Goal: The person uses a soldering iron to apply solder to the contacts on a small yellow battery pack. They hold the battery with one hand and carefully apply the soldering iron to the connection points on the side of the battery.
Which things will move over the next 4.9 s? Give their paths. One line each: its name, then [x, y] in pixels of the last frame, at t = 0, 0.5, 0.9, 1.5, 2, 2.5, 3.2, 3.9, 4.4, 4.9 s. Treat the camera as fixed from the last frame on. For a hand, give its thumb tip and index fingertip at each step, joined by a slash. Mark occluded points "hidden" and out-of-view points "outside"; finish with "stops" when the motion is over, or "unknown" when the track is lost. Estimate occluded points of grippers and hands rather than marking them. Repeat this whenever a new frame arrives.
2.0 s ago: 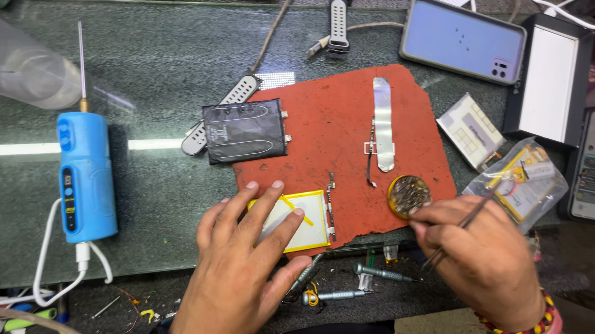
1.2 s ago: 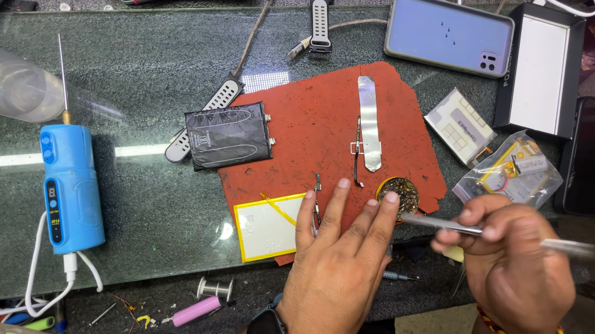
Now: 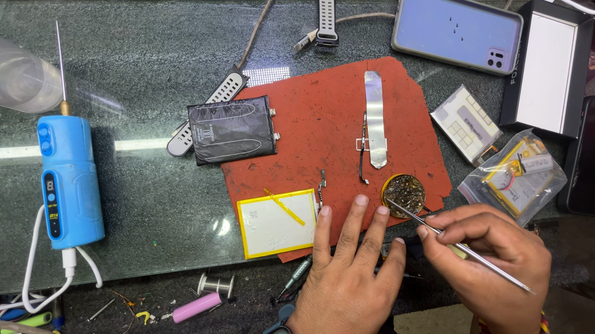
yellow-edged silver battery pack: [278, 224] [278, 224] [279, 222] [274, 222] [274, 222] [274, 223] [272, 228] [266, 244] [259, 246] [261, 247]
metal tweezers: [460, 247] [469, 223] [388, 277] [358, 272] [375, 272] [367, 259] [399, 246] [377, 270] [369, 277] [366, 255]
left hand: [399, 264]/[394, 245] [398, 265]/[392, 247] [315, 266]/[301, 204] [312, 261]/[300, 205] [310, 262]/[299, 204] [311, 263]/[300, 208] [313, 266]/[301, 213] [303, 296]/[293, 224] [298, 301]/[290, 226] [300, 301]/[294, 228]
right hand: [428, 233]/[441, 235] [457, 220]/[470, 216] [376, 284]/[391, 289] [351, 282]/[358, 280] [358, 269]/[365, 271] [349, 248]/[360, 254] [384, 239]/[403, 240] [361, 264]/[380, 270] [351, 276]/[371, 281] [348, 240]/[338, 241]

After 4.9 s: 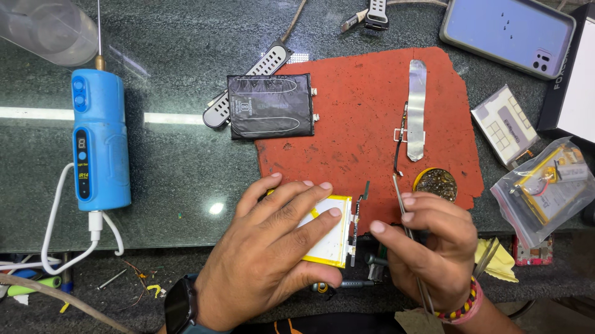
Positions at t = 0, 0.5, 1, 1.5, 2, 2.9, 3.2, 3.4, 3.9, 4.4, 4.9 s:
yellow-edged silver battery pack: [309, 227] [306, 227] [307, 228] [306, 227] [305, 227] [354, 226] stops
metal tweezers: [413, 246] [397, 232] [405, 231] [400, 256] [411, 255] [526, 150] [587, 205] stops
left hand: [338, 286]/[337, 212] [336, 287]/[337, 212] [337, 288]/[335, 213] [337, 288]/[337, 212] [338, 286]/[337, 212] [340, 300]/[335, 263] [311, 292]/[310, 263] [312, 294]/[314, 267] [315, 296]/[323, 270] [317, 302]/[331, 280] [319, 318]/[342, 303]
right hand: [384, 230]/[378, 229] [375, 217]/[361, 217] [386, 219]/[380, 222] [376, 244]/[366, 254] [392, 251]/[387, 256] [523, 180]/[550, 159] [573, 239]/[562, 231] [577, 267]/[567, 261] unknown

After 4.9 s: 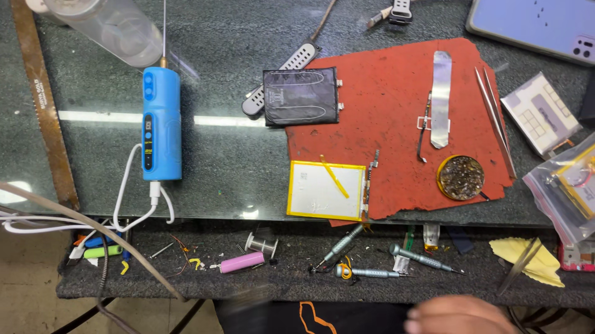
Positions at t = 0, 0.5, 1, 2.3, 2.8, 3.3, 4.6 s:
yellow-edged silver battery pack: [327, 190] [327, 190] [314, 188] [323, 226] [319, 222] [321, 230] [293, 198]
black soldering iron: hidden [533, 252] [469, 257] [441, 227] [457, 231] [431, 227] [445, 231]
left hand: [322, 288]/[342, 274] [325, 311]/[348, 290] [319, 225]/[319, 162] [328, 250]/[316, 186] [329, 249]/[312, 185] [328, 255]/[317, 190] [305, 188]/[304, 172]
right hand: outside/[424, 325] [499, 288]/[468, 254] [448, 252]/[456, 238] [385, 246]/[426, 233] [391, 253]/[446, 243] [371, 251]/[423, 224] [448, 240]/[426, 219]

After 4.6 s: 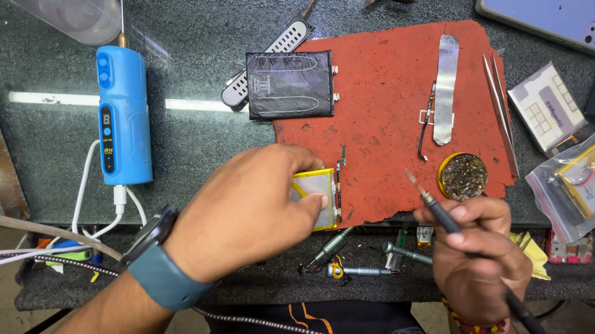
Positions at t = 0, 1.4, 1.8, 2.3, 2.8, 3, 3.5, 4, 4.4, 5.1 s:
black soldering iron: [477, 255] [420, 269] stops
left hand: [317, 199]/[314, 178] [323, 198]/[300, 187] [324, 197]/[300, 187] [323, 196]/[303, 180] [322, 194]/[305, 174] [323, 194]/[316, 158] [321, 196]/[333, 158] [322, 195]/[331, 164] stops
right hand: [481, 266]/[453, 239] [386, 257]/[399, 252] stops

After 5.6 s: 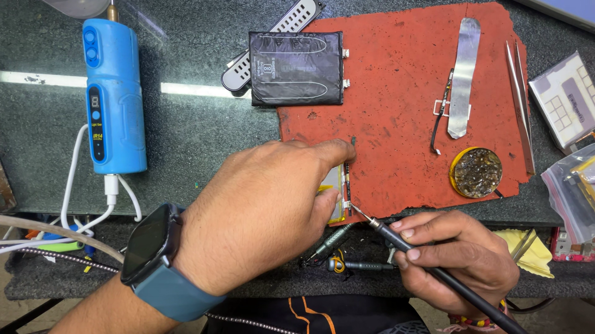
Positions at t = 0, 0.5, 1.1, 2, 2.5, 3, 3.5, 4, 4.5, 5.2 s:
left hand: [334, 194]/[345, 158] [331, 193]/[344, 157] [337, 232]/[339, 163] [325, 235]/[339, 175] [325, 236]/[340, 175] [324, 243]/[345, 172] [325, 228]/[347, 175] [334, 250]/[335, 236] [331, 257]/[337, 233] [331, 256]/[337, 233]

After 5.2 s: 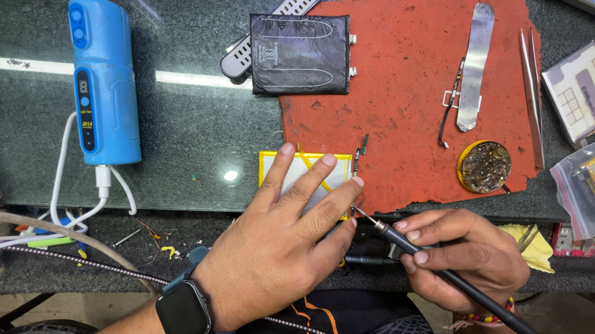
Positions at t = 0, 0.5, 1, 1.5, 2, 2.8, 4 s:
black soldering iron: [443, 271] [444, 270] [446, 273] [444, 275] [441, 278] [436, 279] [441, 283]
left hand: [336, 254]/[342, 229] [331, 254]/[346, 225] [322, 259]/[340, 236] stops
right hand: [404, 257]/[420, 253] [405, 256]/[421, 252] [409, 261]/[425, 257] [408, 263]/[423, 259] [406, 267]/[421, 262] [400, 269]/[415, 263] [405, 276]/[419, 269]

